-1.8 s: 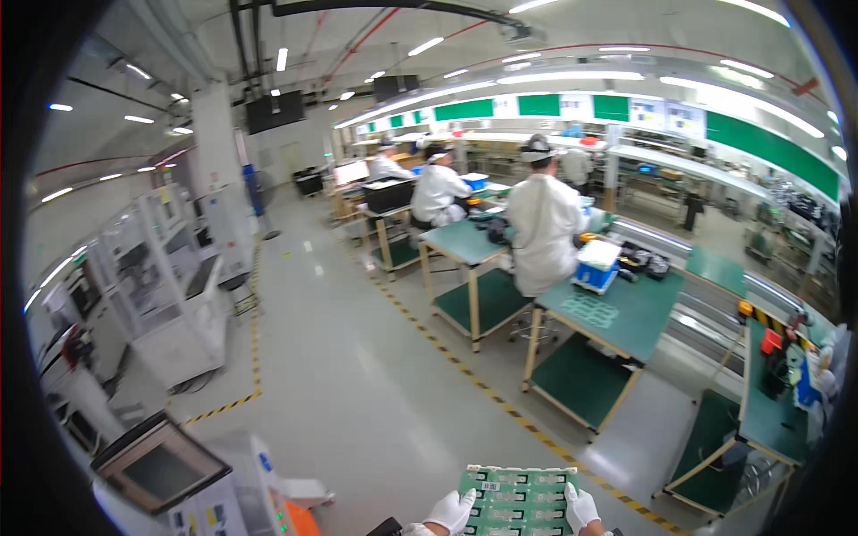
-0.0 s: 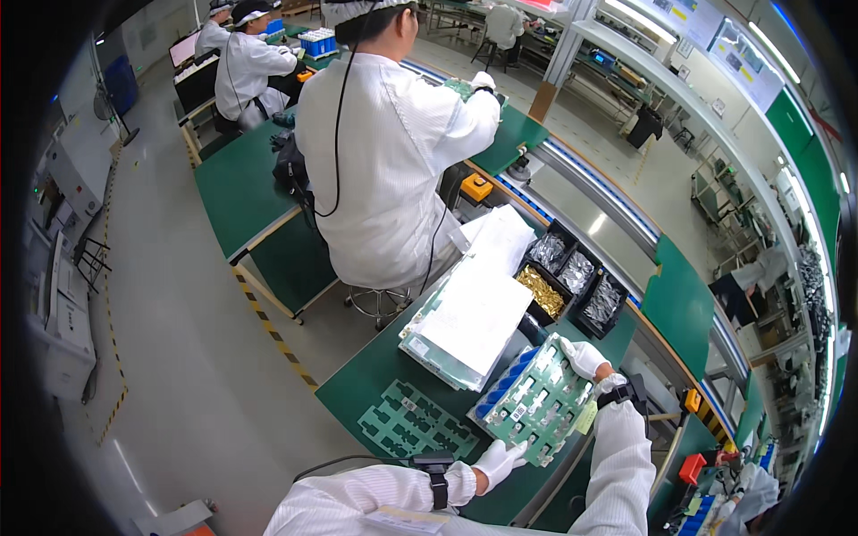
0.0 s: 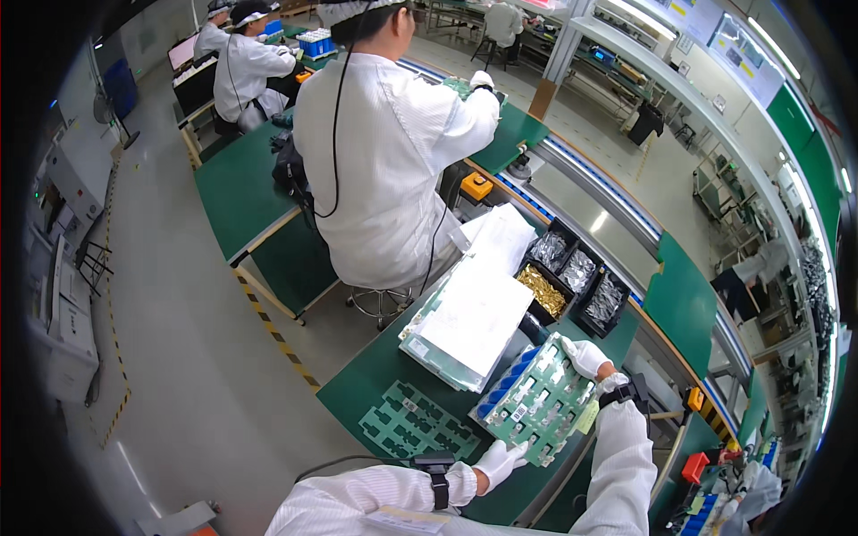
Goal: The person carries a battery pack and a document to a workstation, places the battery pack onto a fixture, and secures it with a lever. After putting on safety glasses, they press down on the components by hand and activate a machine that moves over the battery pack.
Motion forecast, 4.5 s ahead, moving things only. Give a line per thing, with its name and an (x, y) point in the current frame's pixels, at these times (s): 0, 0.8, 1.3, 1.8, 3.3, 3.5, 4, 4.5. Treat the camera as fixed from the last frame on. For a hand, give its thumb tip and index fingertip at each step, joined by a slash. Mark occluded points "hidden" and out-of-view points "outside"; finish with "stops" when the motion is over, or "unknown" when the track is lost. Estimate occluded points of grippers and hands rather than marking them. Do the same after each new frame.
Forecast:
battery pack with green top board and blue cells: (460, 330) (463, 331) (457, 332) (318, 467) hidden hidden hidden hidden
document in clear plastic sleeve: (476, 315) (472, 324) (462, 327) (320, 478) hidden hidden hidden hidden
left hand: (526, 443)/(528, 439) (442, 351)/(450, 355) (428, 346)/(428, 356) (283, 486)/(295, 478) unknown
right hand: (564, 341)/(566, 355) (479, 276)/(499, 270) (469, 273)/(485, 274) (327, 407)/(350, 395) unknown

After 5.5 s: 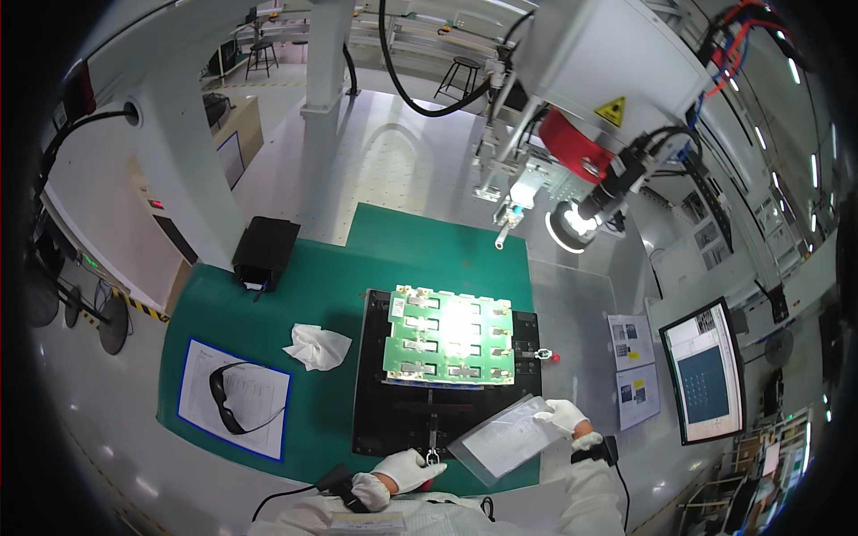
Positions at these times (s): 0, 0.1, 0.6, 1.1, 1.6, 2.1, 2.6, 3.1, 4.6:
red-handled toggle clamp lever: (428, 480) (430, 474) (434, 453) (438, 464) (441, 453) stops
left hand: (444, 466)/(424, 470) (445, 479)/(424, 484) (438, 441)/(431, 456) (446, 469)/(437, 473) (366, 392)/(376, 406) (399, 323)/(395, 320) (399, 316)/(398, 318) (488, 317)/(477, 310) (488, 315)/(483, 311)
right hand: (535, 414)/(537, 410) (534, 407)/(538, 401) (565, 341)/(551, 346) (545, 328)/(535, 339) (543, 335)/(551, 327) (508, 331)/(501, 322) (503, 330)/(498, 320) (509, 315)/(510, 312) (515, 314)/(511, 309)

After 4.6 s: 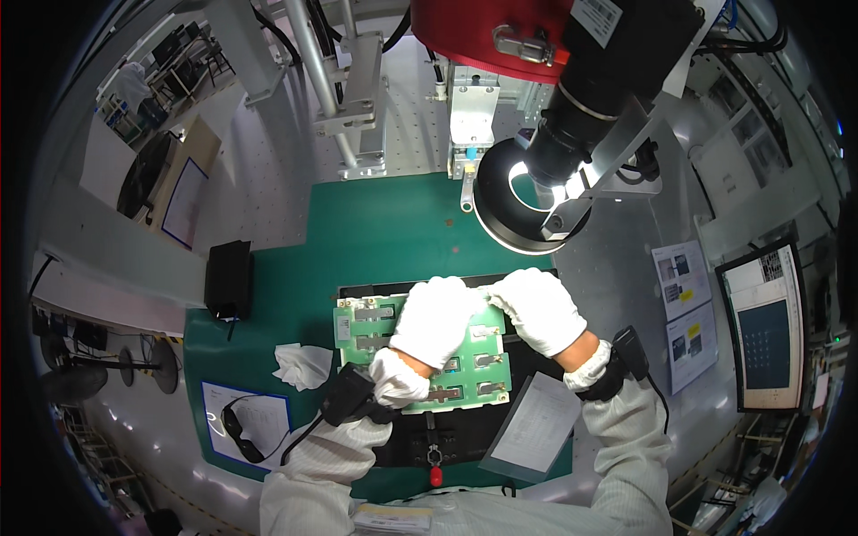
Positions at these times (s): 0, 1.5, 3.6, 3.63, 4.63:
left hand: (467, 308)/(461, 303) (479, 326)/(475, 313) (464, 393)/(459, 383) (454, 394)/(448, 383) (400, 417)/(395, 399)
right hand: (503, 302)/(499, 293) (503, 335)/(502, 328) (498, 386)/(506, 381) (497, 385)/(504, 380) (449, 415)/(449, 401)

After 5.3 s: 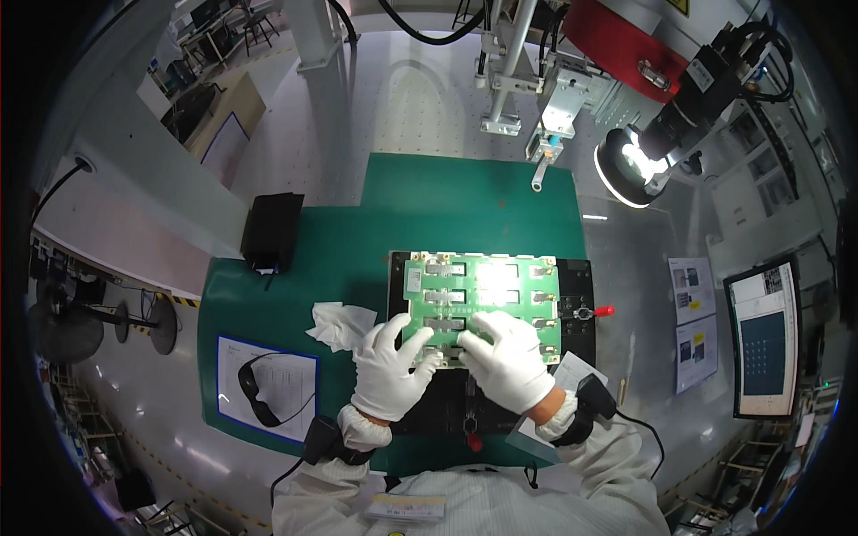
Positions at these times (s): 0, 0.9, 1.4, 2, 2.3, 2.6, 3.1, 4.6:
left hand: (432, 358)/(430, 335) (437, 303)/(427, 276) (374, 410)/(374, 416) (396, 425)/(395, 431) (357, 420)/(354, 415) (301, 416)/(280, 408) (283, 409)/(278, 408) unknown
right hand: (474, 355)/(472, 341) (477, 291)/(478, 282) (481, 453)/(488, 453) (457, 453)/(468, 453) stops

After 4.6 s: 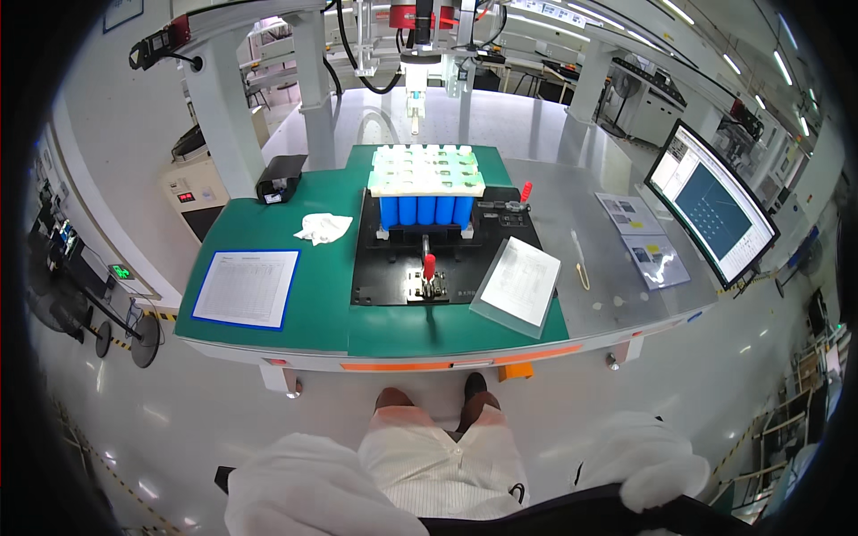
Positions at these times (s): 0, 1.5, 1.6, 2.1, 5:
left hand: outside (446, 422)/(445, 417) unknown
right hand: outside/(640, 501) (445, 421)/(448, 417) stops

